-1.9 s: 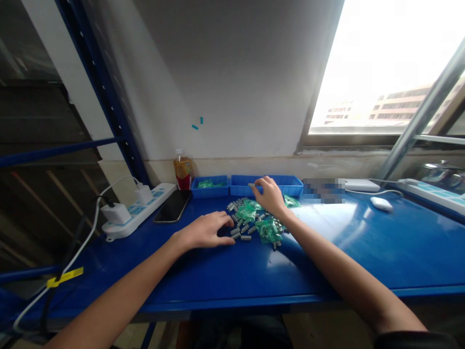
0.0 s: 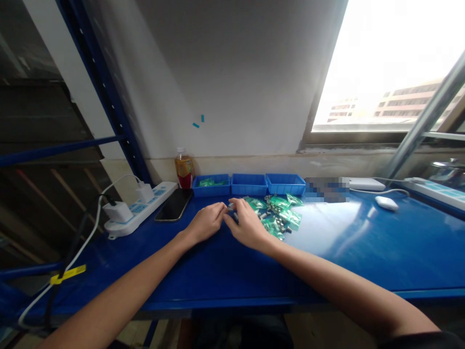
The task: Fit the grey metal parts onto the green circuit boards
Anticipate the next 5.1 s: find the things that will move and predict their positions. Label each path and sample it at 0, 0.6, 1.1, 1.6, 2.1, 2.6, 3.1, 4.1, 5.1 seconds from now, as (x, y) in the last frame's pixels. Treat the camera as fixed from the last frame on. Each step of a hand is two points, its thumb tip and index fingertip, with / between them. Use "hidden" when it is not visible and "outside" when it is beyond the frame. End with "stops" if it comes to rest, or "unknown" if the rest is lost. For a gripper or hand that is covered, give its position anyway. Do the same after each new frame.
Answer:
bunch of grey metal parts: (232, 210) (235, 211) (237, 210) (231, 208) (241, 210) (240, 210) (263, 186) hidden hidden
left hand: (227, 210)/(226, 217) (228, 209)/(230, 211) (228, 209)/(227, 217) (232, 212)/(232, 209) (229, 208)/(231, 209) (229, 208)/(227, 218) (237, 244)/(235, 232) (229, 212)/(225, 222) (228, 210)/(225, 220)
right hand: (226, 216)/(228, 204) (231, 212)/(233, 217) (232, 212)/(231, 206) (234, 208)/(236, 216) (234, 210)/(234, 211) (234, 212)/(232, 207) (259, 184)/(260, 185) (229, 219)/(229, 214) (233, 213)/(233, 212)

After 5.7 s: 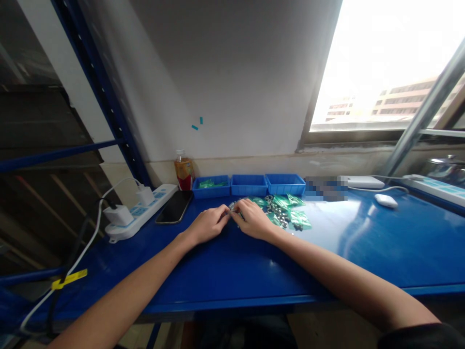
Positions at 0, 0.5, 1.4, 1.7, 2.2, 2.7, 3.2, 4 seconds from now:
bunch of grey metal parts: (233, 210) (232, 211) (231, 211) (235, 213) (232, 212) (231, 211) (234, 206) (261, 185)
right hand: (233, 213)/(235, 213) (234, 211)/(238, 218) (233, 211)/(239, 219) (231, 217)/(234, 215) (233, 212)/(237, 219) (233, 211)/(237, 217) (237, 206)/(237, 206) (257, 183)/(260, 184)

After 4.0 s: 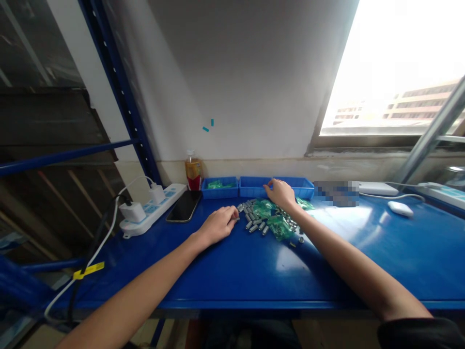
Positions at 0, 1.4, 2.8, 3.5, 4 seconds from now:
left hand: (235, 221)/(238, 220) (247, 221)/(250, 218) (247, 222)/(247, 218) (247, 224)/(249, 217) (245, 219)/(246, 222)
right hand: (266, 186)/(268, 186) (279, 203)/(279, 202) (251, 217)/(254, 225) (251, 218)/(255, 226) (249, 221)/(250, 223)

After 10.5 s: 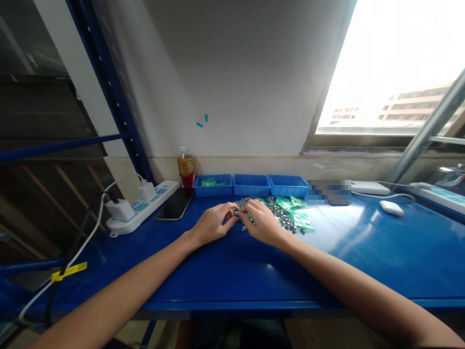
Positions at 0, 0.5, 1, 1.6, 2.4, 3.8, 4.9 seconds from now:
bunch of grey metal parts: (240, 214) (244, 216) (240, 214) (240, 214) (242, 215) (244, 216) (249, 201)
right hand: (240, 214)/(241, 216) (239, 217)/(239, 216) (239, 216)/(241, 218) (241, 214)/(241, 218) (239, 215)/(239, 215) (239, 218)/(240, 215) (248, 202)/(249, 205)

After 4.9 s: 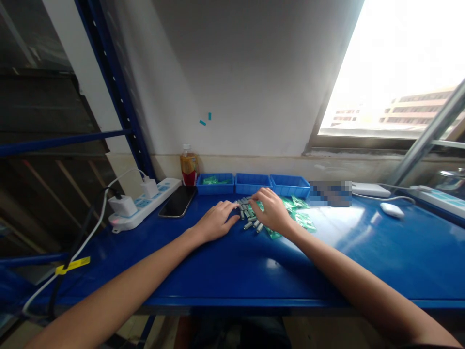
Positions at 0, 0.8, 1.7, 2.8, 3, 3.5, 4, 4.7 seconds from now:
left hand: (239, 217)/(241, 209) (232, 213)/(228, 215) (237, 213)/(236, 218) (237, 213)/(238, 214) (238, 214)/(238, 214) (237, 212)/(237, 214) (237, 212)/(237, 211) (238, 213)/(237, 210)
right hand: (251, 201)/(251, 204) (262, 201)/(254, 196) (240, 215)/(239, 215) (241, 213)/(242, 216) (241, 213)/(242, 216) (241, 213)/(240, 212) (240, 213)/(240, 208) (242, 211)/(241, 212)

